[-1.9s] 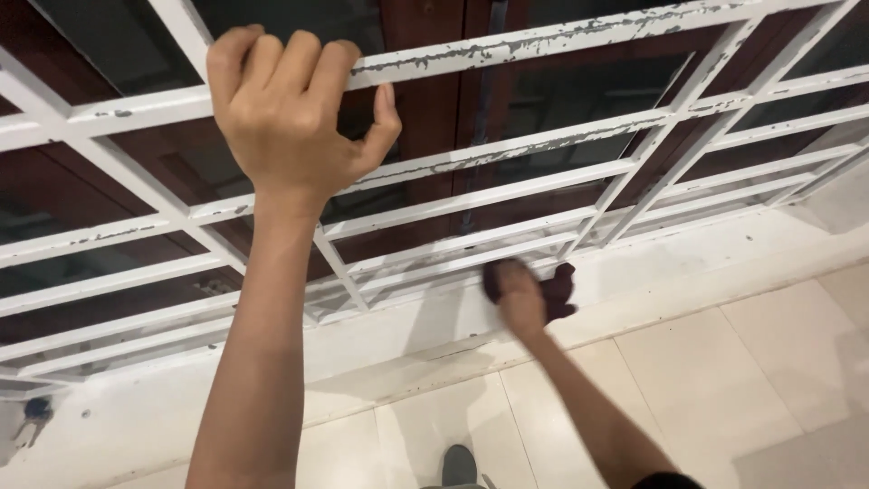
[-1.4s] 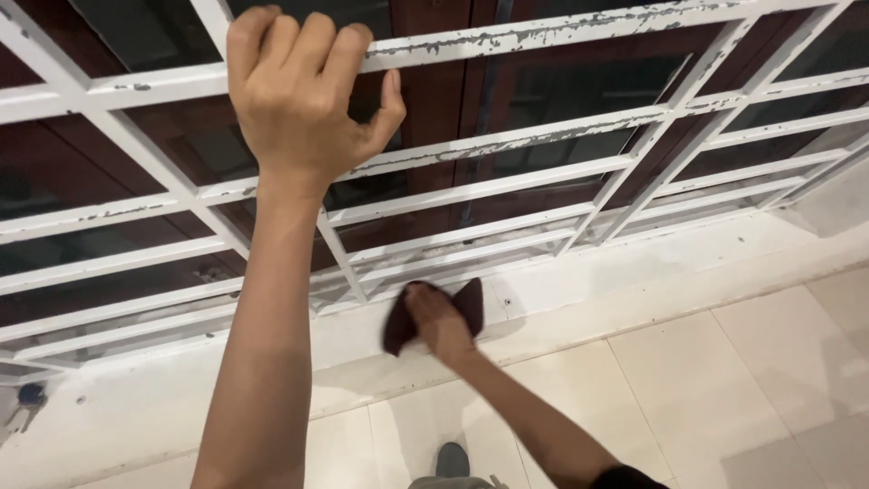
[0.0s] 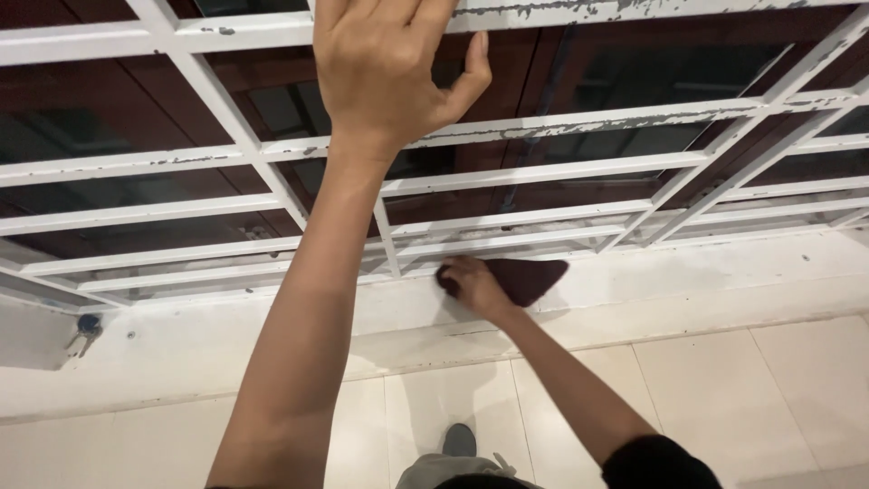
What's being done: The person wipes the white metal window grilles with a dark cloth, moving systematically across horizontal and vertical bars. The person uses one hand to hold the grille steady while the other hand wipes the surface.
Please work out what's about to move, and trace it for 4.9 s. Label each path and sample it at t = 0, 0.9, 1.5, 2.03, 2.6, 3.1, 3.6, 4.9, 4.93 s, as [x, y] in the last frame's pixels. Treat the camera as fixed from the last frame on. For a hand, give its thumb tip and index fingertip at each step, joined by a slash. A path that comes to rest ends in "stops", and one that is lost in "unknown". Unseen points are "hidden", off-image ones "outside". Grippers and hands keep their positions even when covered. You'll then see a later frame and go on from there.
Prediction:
dark maroon cloth: [511, 280] [486, 283] [532, 280] [440, 301] [428, 302] [638, 222] [660, 177] [464, 179] [434, 169]
left hand: [478, 28]/outside [472, 30]/outside [465, 36]/outside [465, 37]/[442, 8] [453, 30]/outside [481, 48]/outside [492, 69]/outside outside outside
right hand: [455, 285]/[442, 279] [444, 292]/[423, 265] [517, 272]/[509, 250] [394, 304]/[368, 277] [413, 283]/[388, 269] [723, 181]/[742, 154] [597, 156]/[599, 97] [419, 136]/[414, 113] [396, 138]/[391, 114]

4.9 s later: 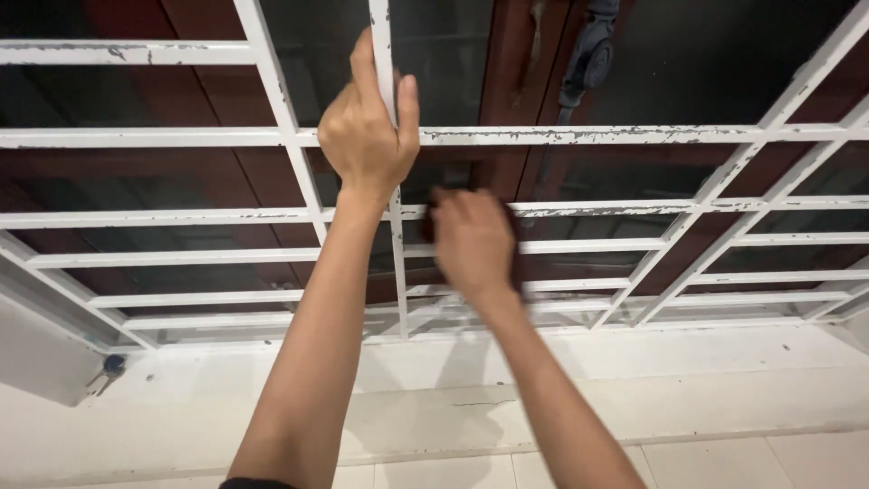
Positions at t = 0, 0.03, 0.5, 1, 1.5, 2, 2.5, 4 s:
dark maroon cloth: [475, 242] [453, 233] [445, 257] [645, 244] [643, 236] [646, 233] [662, 247] [421, 261]
left hand: [396, 75]/[367, 32] [396, 75]/[368, 34] [396, 82]/[374, 42] [391, 83]/[374, 44] [398, 94]/[375, 44] [397, 100]/[374, 47] [401, 105]/[374, 51] [393, 92]/[370, 38]
right hand: [444, 208]/[441, 193] [427, 209]/[425, 192] [432, 210]/[424, 198] [652, 184]/[654, 205] [676, 206]/[683, 183] [678, 202]/[679, 182] [674, 231]/[674, 188] [421, 197]/[413, 195]

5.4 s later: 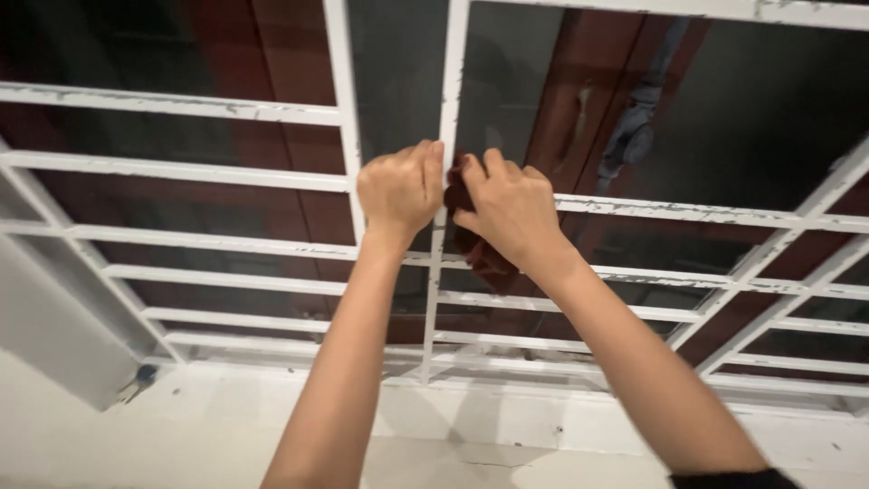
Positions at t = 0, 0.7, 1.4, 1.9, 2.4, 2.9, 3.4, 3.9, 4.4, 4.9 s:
dark maroon cloth: [482, 242] [740, 238] [531, 228] [759, 238] [759, 297] [748, 257] [455, 260] [454, 218] [580, 256] [752, 248]
left hand: [442, 140]/[431, 169] [441, 143]/[426, 176] [447, 145]/[423, 188] [452, 153]/[420, 186] [455, 152]/[420, 186] [454, 150]/[423, 171] [444, 160]/[438, 136] [439, 169]/[441, 141] [436, 178]/[432, 154] [437, 164]/[424, 176]
right hand: [454, 210]/[475, 164] [727, 233]/[781, 186] [532, 221]/[542, 179] [741, 231]/[803, 202] [771, 271]/[797, 272] [750, 229]/[773, 206] [474, 194]/[467, 184] [473, 216]/[465, 176] [597, 231]/[594, 206] [753, 248]/[789, 198]

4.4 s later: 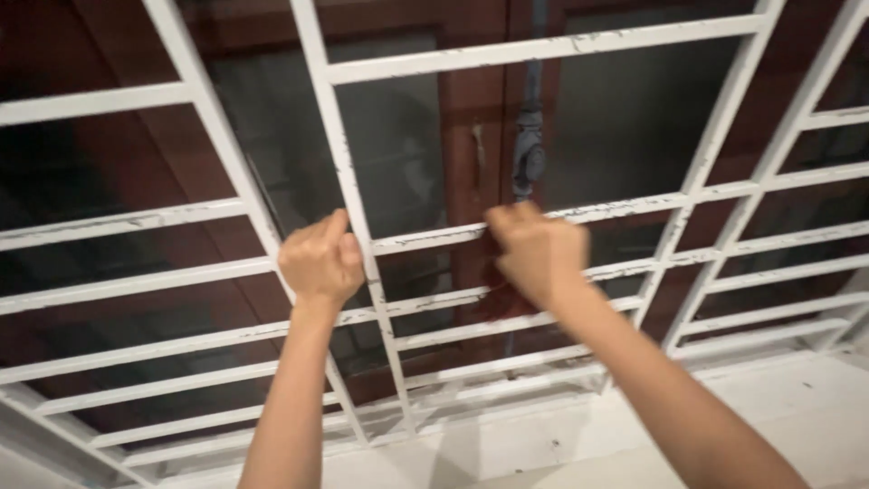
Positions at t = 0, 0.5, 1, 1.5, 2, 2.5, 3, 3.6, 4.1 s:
dark maroon cloth: [505, 278] [655, 233] [672, 220] [689, 119] [544, 120] [407, 152] [677, 91] [350, 155] [364, 173]
left hand: [352, 239]/[347, 215] [345, 228]/[342, 239] [355, 164]/[348, 163] [351, 162]/[357, 172] [356, 160]/[353, 169] [341, 170]/[356, 163] [348, 168]/[356, 166] [326, 180]/[350, 163] [322, 182]/[348, 158]
right hand: [514, 252]/[504, 230] [656, 233]/[668, 183] [684, 172]/[717, 155] [678, 66]/outside [550, 84]/[557, 32] [409, 56]/[393, 66] [675, 76]/[702, 14] [330, 74]/[332, 73] [332, 77]/[328, 68]

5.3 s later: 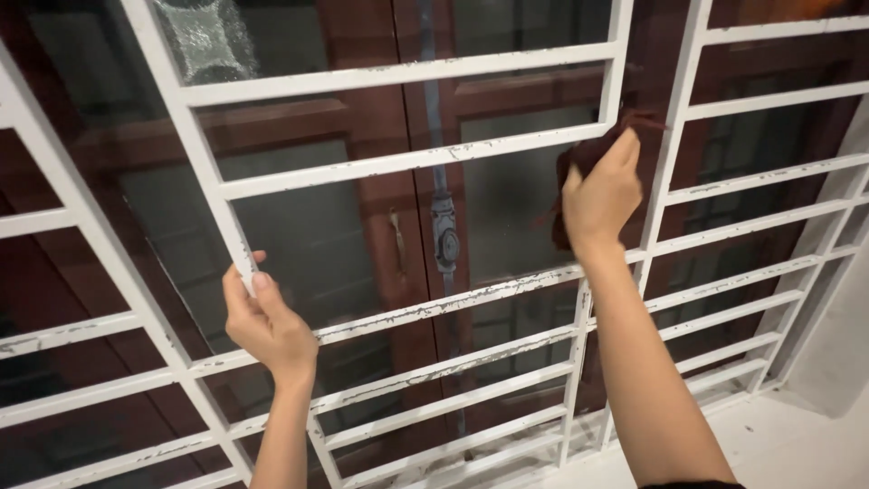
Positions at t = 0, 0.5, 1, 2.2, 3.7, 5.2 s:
dark maroon cloth: [587, 170] [577, 272] [586, 283] [376, 155] [599, 140] [260, 189]
left hand: [254, 275]/[262, 257] [256, 271]/[259, 259] [260, 273]/[258, 261] [273, 274]/[243, 266] [262, 282]/[258, 272] [255, 280]/[243, 280]
right hand: [579, 168]/[622, 135] [572, 244]/[593, 243] [597, 253]/[620, 254] [311, 125]/[317, 61] [612, 42]/[599, 32] [209, 84]/[207, 85]

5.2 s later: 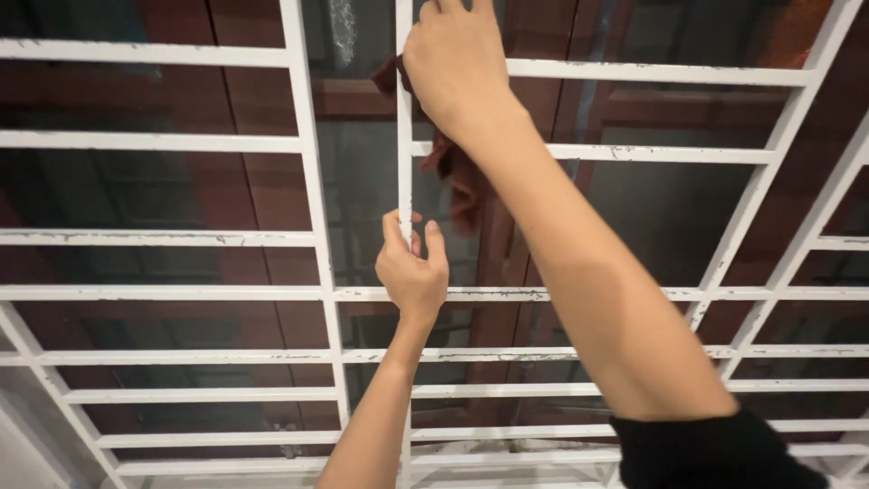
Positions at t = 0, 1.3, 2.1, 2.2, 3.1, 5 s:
dark maroon cloth: [445, 149] [633, 199] [784, 115] [754, 144] [754, 185] [701, 368]
left hand: [429, 224]/[418, 222] [400, 227]/[427, 213] [634, 125]/[607, 139] [628, 117]/[587, 154] [632, 123]/[590, 154] unknown
right hand: [438, 55]/[434, 56] [636, 138]/[654, 133] outside/[840, 49] [858, 59]/[809, 78] [819, 94]/[802, 125] [697, 350]/[698, 346]

